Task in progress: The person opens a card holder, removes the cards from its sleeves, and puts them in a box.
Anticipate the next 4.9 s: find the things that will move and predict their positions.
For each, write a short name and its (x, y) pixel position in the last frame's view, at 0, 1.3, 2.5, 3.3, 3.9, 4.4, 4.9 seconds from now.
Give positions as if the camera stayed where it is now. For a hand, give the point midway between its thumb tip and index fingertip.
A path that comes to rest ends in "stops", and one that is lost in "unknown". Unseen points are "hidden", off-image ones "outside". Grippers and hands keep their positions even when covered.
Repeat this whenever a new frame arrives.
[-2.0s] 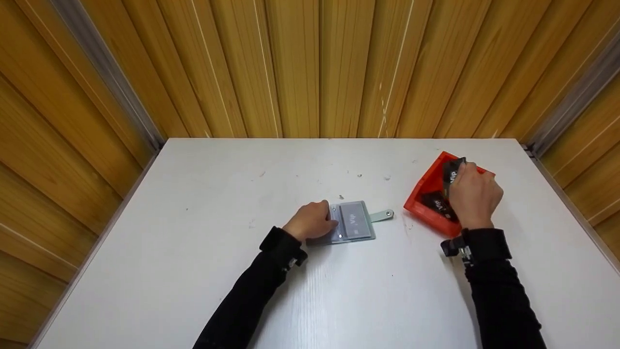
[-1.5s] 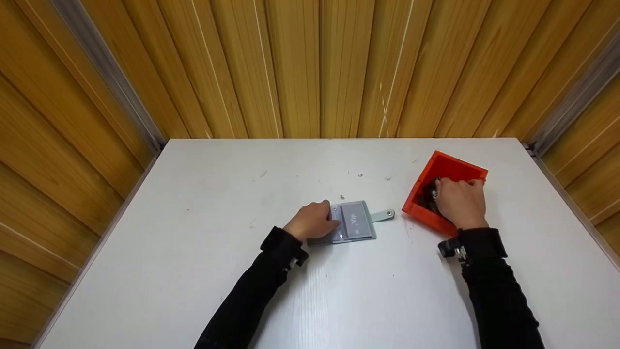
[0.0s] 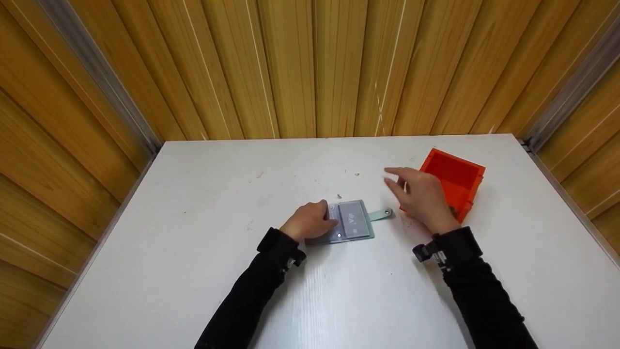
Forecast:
black VIP card: (353, 219) (353, 219) (352, 219) (351, 218) (326, 214) (332, 181) (341, 187)
left hand: (337, 224) (337, 212) (348, 221) (345, 229) (322, 217) (324, 189) (334, 196)
right hand: (390, 180) (352, 225) (364, 223) (364, 224) (366, 225) (364, 224) (360, 190)

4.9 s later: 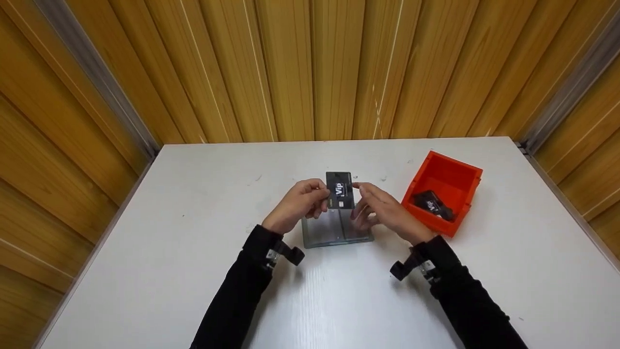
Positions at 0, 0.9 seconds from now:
black VIP card: (340, 190) (381, 185)
left hand: (333, 198) (340, 221)
right hand: (358, 192) (390, 181)

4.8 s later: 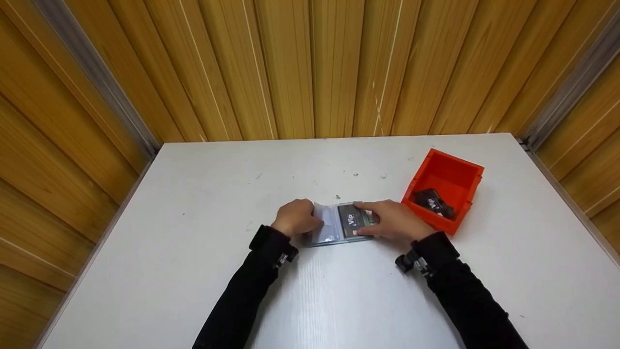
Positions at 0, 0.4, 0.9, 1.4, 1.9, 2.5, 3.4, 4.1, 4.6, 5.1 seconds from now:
black VIP card: (352, 220) (352, 220) (352, 220) (350, 221) (330, 216) (328, 188) (350, 206) (405, 175) (433, 183) (428, 199)
right hand: (360, 223) (365, 222) (364, 224) (365, 225) (364, 226) (363, 226) (357, 200) (416, 171) (448, 180) (444, 198)

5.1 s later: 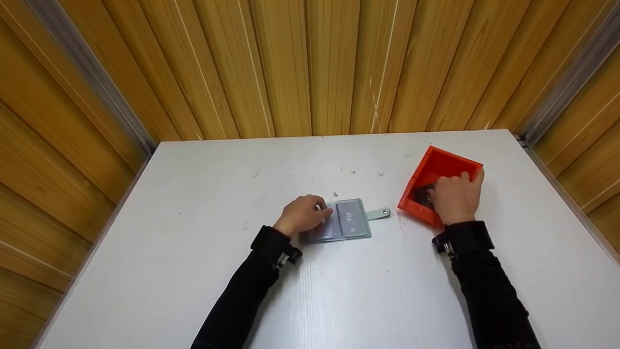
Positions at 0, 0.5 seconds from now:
right hand: (443, 195) (439, 177)

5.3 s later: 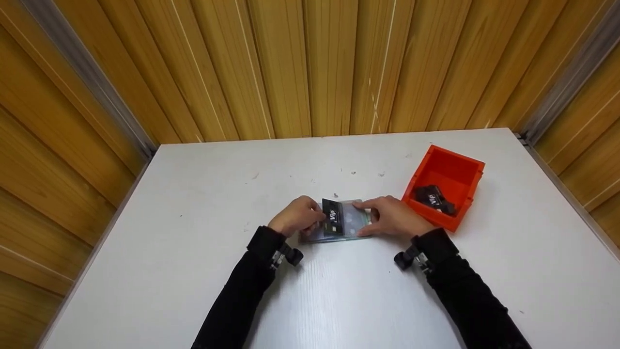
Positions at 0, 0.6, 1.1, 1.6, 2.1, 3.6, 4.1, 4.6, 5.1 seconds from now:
black VIP card: (338, 202) (322, 177) (333, 188) (352, 203) (377, 183) (429, 192) (426, 197) (433, 198) (433, 198)
right hand: (359, 223) (360, 223) (356, 189) (355, 197) (384, 179) (441, 198) (442, 195) (365, 197) (357, 222)

